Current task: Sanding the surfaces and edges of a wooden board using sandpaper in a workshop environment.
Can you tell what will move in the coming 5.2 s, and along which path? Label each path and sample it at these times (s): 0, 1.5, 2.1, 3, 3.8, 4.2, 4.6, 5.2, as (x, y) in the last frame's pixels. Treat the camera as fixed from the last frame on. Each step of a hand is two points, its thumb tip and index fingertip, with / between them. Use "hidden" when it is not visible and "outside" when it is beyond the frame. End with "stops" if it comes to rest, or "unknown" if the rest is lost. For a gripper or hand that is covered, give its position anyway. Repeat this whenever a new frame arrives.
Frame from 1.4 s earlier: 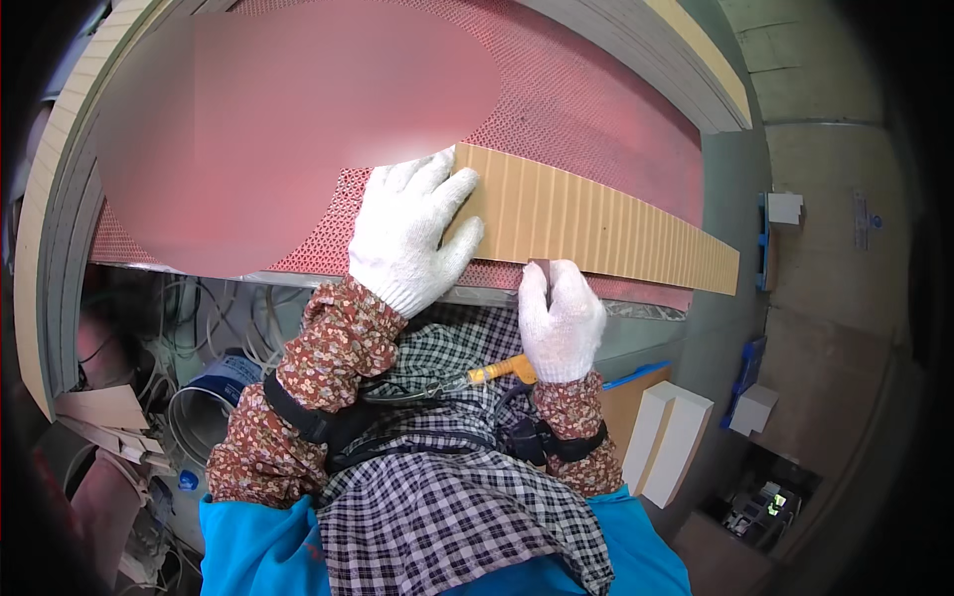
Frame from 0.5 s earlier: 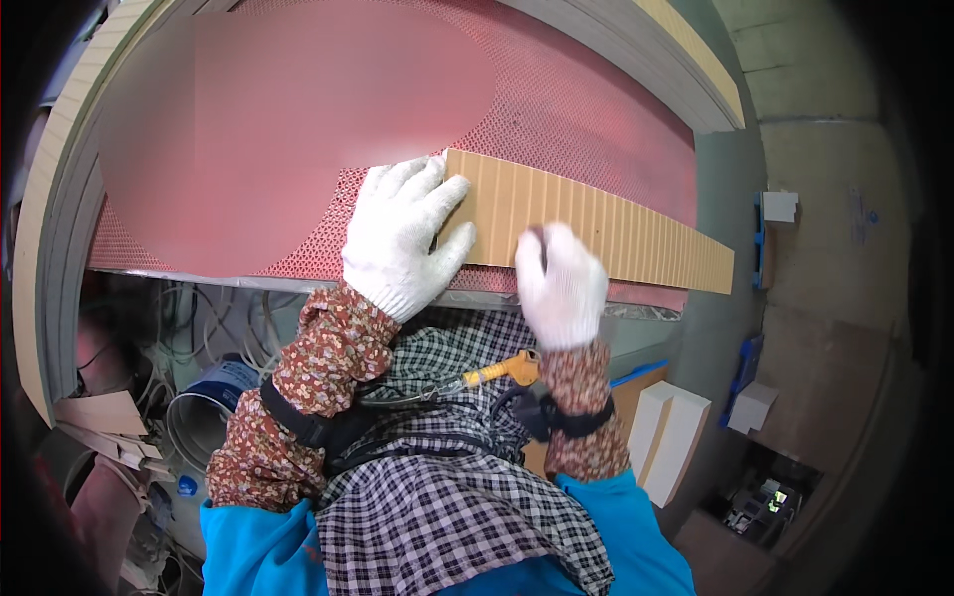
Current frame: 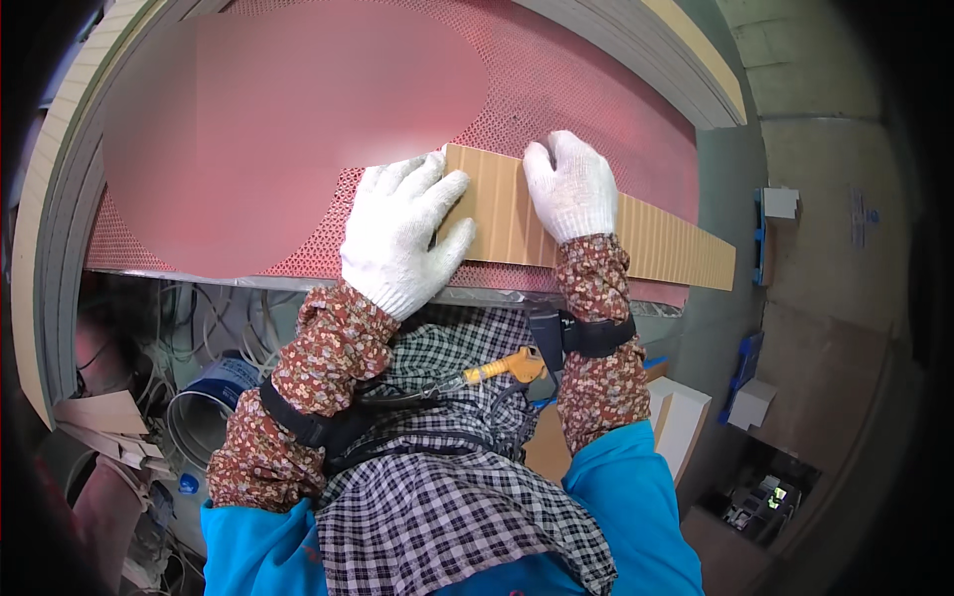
small reddish-brown sandpaper piece: (549, 152) (532, 155) (535, 163) (509, 268) (512, 203) (517, 197) (510, 227) (492, 266)
long grooved tan wooden board: hidden (615, 236) (613, 235) (591, 226) (595, 230) (598, 229) (589, 231) (585, 228)
right hand: (538, 149)/(547, 160) (523, 149)/(532, 161) (525, 158)/(536, 171) (497, 268)/(507, 273) (500, 200)/(509, 206) (504, 190)/(516, 199) (498, 224)/(507, 229) (482, 264)/(490, 268)

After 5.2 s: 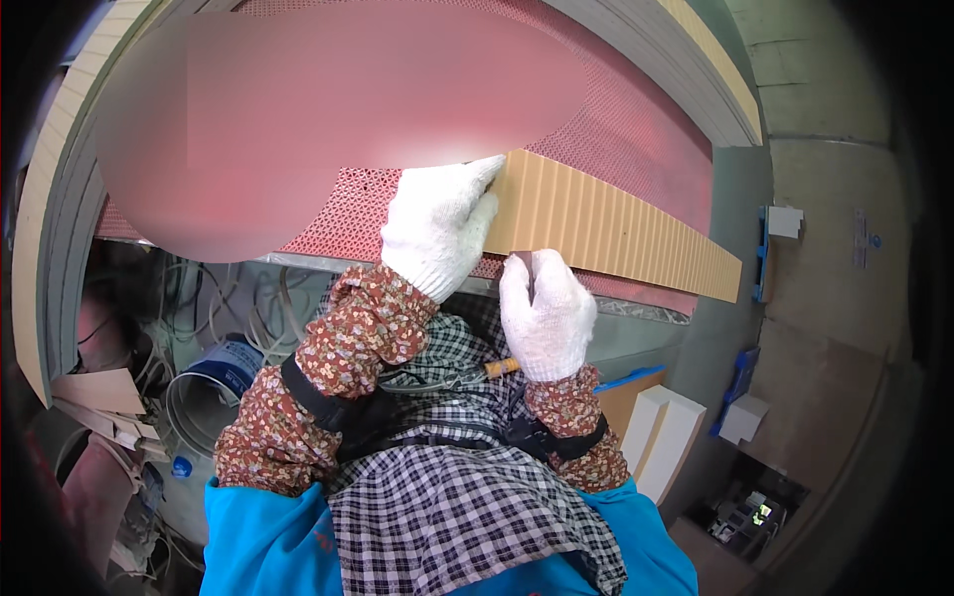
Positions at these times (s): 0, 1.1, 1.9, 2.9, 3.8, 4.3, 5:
small reddish-brown sandpaper piece: (525, 262) (535, 214) (521, 268) (512, 242) (493, 282) (614, 298) (651, 286)
long grooved tan wooden board: (617, 232) (619, 231) (612, 232) (610, 230) (623, 232) (668, 251) (669, 260)
left hand: (483, 196)/(491, 158) (482, 202)/(491, 161) (482, 196)/(492, 160) (482, 200)/(490, 146) (484, 197)/(494, 146) (487, 241)/(516, 140) (482, 261)/(552, 132)
right hand: (515, 260)/(522, 263) (522, 210)/(530, 215) (508, 266)/(517, 271) (501, 240)/(511, 244) (486, 286)/(502, 293) (611, 295)/(603, 305) (664, 285)/(648, 281)

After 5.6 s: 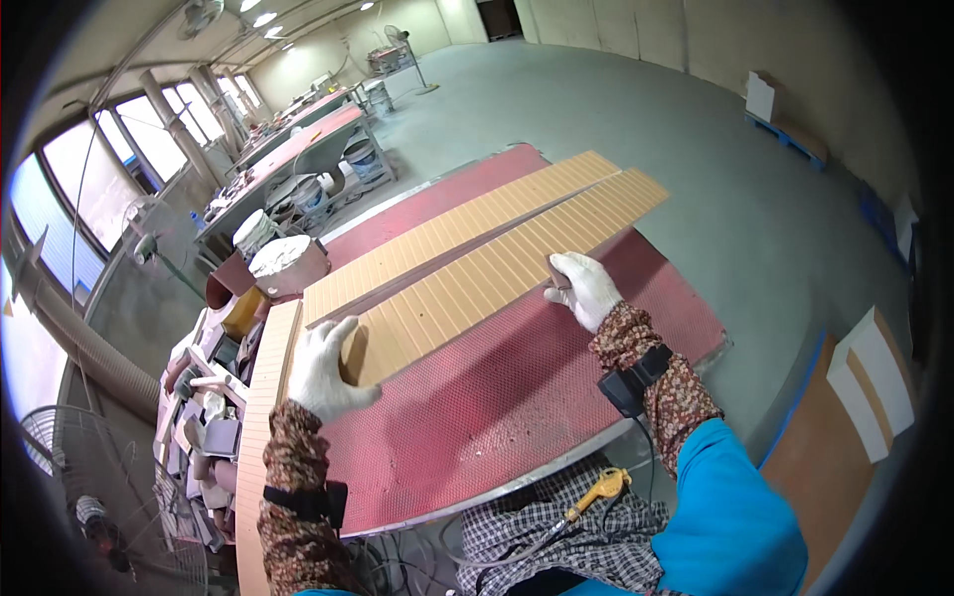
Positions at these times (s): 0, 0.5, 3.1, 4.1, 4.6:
small reddish-brown sandpaper piece: (555, 270) (535, 229) hidden hidden hidden
long grooved tan wooden board: (511, 264) (480, 227) hidden hidden hidden
left hand: (370, 394)/(345, 321) (366, 335)/(348, 275) (289, 347)/(267, 309) (305, 452)/(279, 415) (270, 502)/(235, 479)
right hand: (555, 255)/(549, 264) (532, 213)/(527, 220) (687, 354)/(687, 349) (660, 356)/(667, 353) (659, 363)/(667, 358)

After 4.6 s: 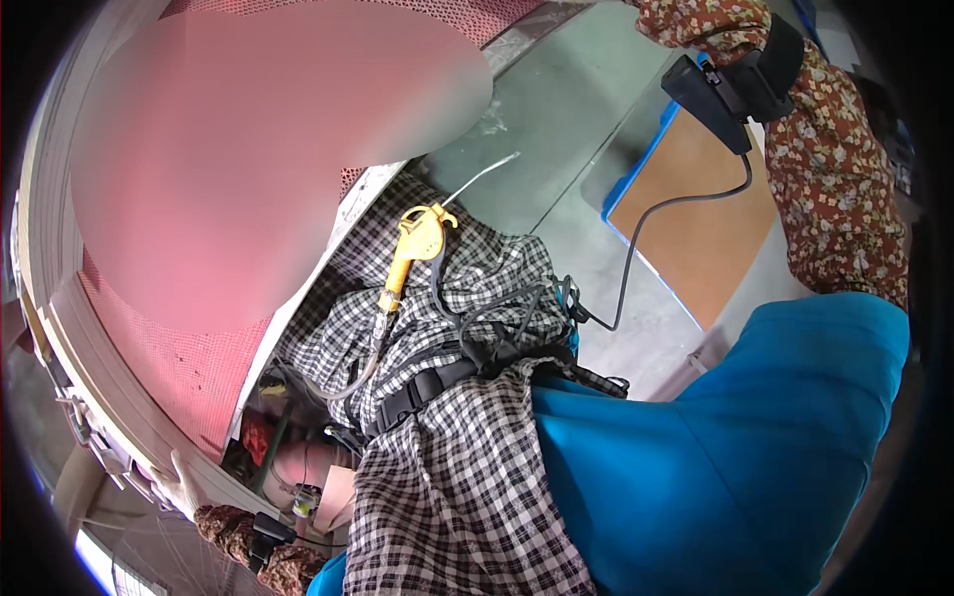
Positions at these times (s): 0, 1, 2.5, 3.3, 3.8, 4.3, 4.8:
small bunch of grooved tan wooden boards: (97, 402) (124, 445) (87, 437) (188, 202) (246, 152) (255, 139) (222, 154)
left hand: (169, 453)/(145, 464) (179, 472)/(149, 478) (155, 463)/(130, 478) (223, 339)/(98, 224) (252, 253)/(173, 133) (230, 268)/(167, 160) (210, 298)/(128, 197)

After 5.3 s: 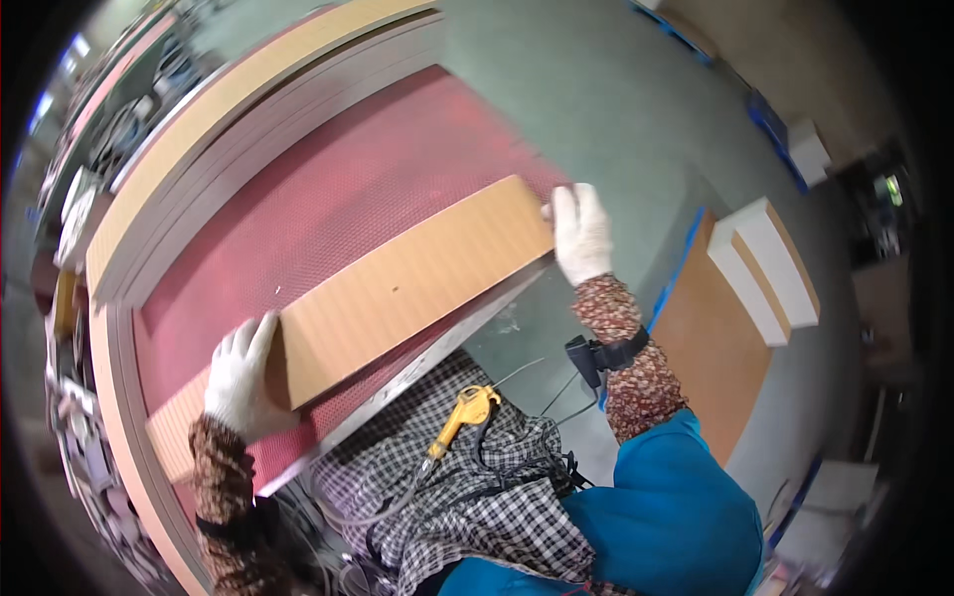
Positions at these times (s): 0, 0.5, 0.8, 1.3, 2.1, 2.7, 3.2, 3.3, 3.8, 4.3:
small reddish-brown sandpaper piece: (552, 213) hidden hidden hidden hidden hidden hidden hidden (509, 203) (508, 202)
small bunch of grooved tan wooden boards: (343, 328) (315, 348) (323, 332) (321, 333) (331, 333) (356, 321) (346, 329) (336, 329) (343, 311) (342, 314)
left hand: (291, 414)/(265, 314) (289, 410)/(251, 325) (320, 407)/(281, 320) (178, 371)/(167, 382) (157, 376)/(147, 369) (376, 383)/(327, 284) (361, 377)/(325, 285) (349, 383)/(310, 291) (400, 339)/(358, 247) (404, 338)/(359, 250)
right hand: (556, 189)/(556, 196) (528, 197)/(527, 194) (554, 171)/(557, 174) (556, 169)/(558, 170) (551, 195)/(559, 200) (542, 183)/(547, 186) (525, 203)/(533, 208) (507, 205)/(516, 213) stops

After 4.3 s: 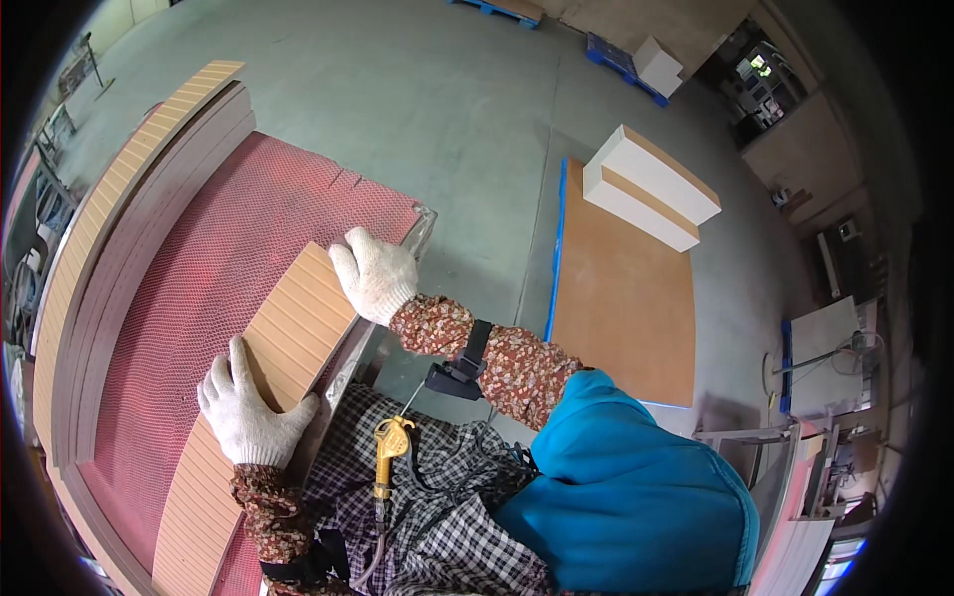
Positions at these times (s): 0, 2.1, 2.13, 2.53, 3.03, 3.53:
small reddish-brown sandpaper piece: (341, 243) (396, 265) (395, 266) (391, 283) (314, 226) (342, 245)
small bunch of grooved tan wooden boards: (238, 402) (229, 450) (231, 447) (237, 438) stops
left hand: (299, 404)/(229, 341) (317, 388)/(238, 330) (321, 380)/(241, 322) (334, 358)/(259, 302) stops
right hand: (332, 248)/(350, 247) (386, 268)/(395, 263) (385, 271)/(395, 267) (388, 286)/(400, 282) (315, 230)/(333, 224) (339, 249)/(357, 244)

